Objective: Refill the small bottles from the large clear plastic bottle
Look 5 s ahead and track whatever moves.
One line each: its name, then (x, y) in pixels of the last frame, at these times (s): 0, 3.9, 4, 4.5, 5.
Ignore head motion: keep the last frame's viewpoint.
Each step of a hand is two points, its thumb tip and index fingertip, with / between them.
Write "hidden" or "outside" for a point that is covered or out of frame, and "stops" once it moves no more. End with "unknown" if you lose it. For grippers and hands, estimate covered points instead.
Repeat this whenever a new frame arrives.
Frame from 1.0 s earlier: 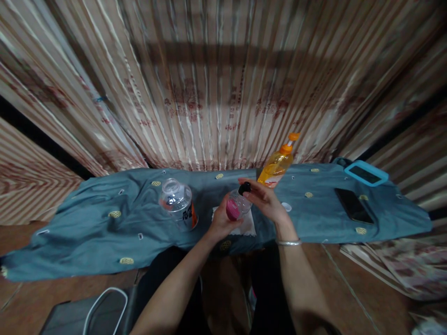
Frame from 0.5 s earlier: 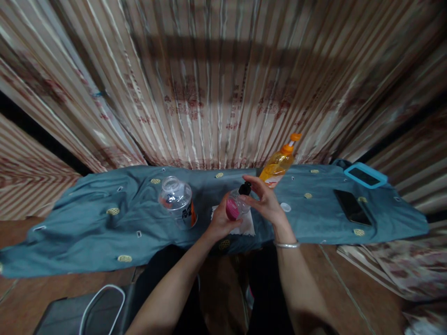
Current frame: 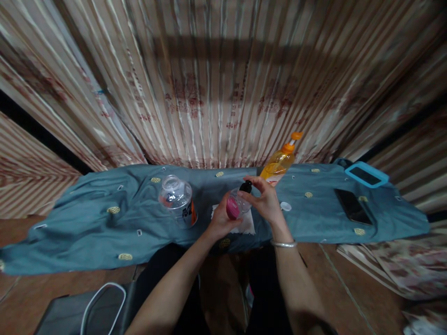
small black bottle cap: (246, 187) (261, 204) stops
large clear plastic bottle with silver and orange label: (179, 202) (283, 212) (283, 212) (283, 212) (279, 239)
right hand: (242, 190)/(241, 179) (271, 221)/(275, 217) (270, 223)/(275, 219) (270, 227)/(275, 223) (262, 258)/(264, 247)

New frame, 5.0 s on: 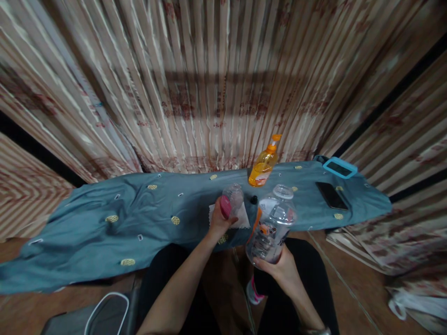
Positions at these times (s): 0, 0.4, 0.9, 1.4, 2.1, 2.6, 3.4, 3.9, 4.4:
large clear plastic bottle with silver and orange label: (271, 228) (259, 239) (264, 260) (295, 238) (278, 232) (283, 235) (296, 242) (299, 244) (303, 245)
left hand: (239, 219)/(225, 197) (242, 234)/(219, 197) (284, 278)/(248, 214) (244, 215)/(213, 186) (239, 211)/(225, 190) (241, 213)/(231, 191) stops
right hand: (258, 247)/(259, 238) (247, 273)/(253, 248) (292, 286)/(262, 271) (323, 269)/(298, 252) (301, 254)/(292, 244) (306, 251)/(297, 238) (327, 268)/(314, 254) (341, 275)/(324, 254) (337, 281)/(327, 255)

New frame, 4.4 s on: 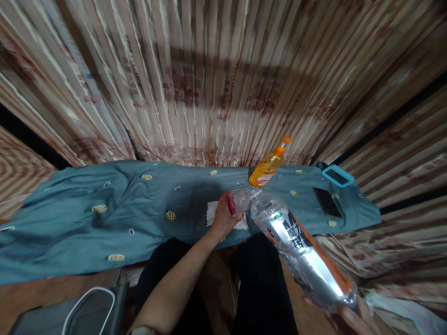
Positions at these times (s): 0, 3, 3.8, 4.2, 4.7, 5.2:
large clear plastic bottle with silver and orange label: (302, 252) (311, 253) stops
right hand: (339, 294)/(325, 263) (345, 301)/(340, 264) unknown

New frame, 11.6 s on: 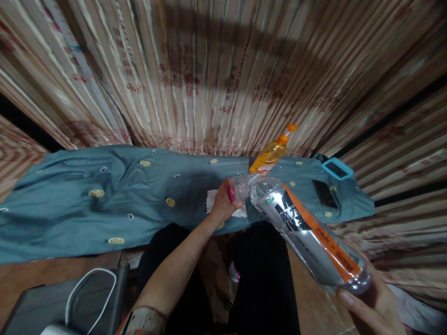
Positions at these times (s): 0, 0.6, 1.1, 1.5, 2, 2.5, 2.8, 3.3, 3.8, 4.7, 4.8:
large clear plastic bottle with silver and orange label: (307, 234) (307, 233) (307, 234) (307, 234) (306, 234) (301, 234) (298, 234) stops
right hand: (332, 277)/(335, 242) (332, 276)/(336, 243) (333, 277)/(336, 243) (331, 275)/(336, 242) (331, 277)/(333, 245) (331, 276)/(325, 243) (329, 274)/(321, 243) (322, 275)/(317, 242) (325, 267)/(322, 239) (317, 264)/(318, 240) (319, 262)/(319, 239)

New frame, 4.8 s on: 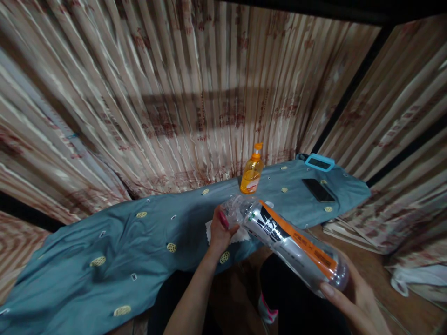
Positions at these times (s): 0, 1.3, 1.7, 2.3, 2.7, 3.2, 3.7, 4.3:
right hand: (319, 271)/(317, 245) (319, 282)/(319, 249) (325, 285)/(319, 250) (322, 286)/(319, 248) stops

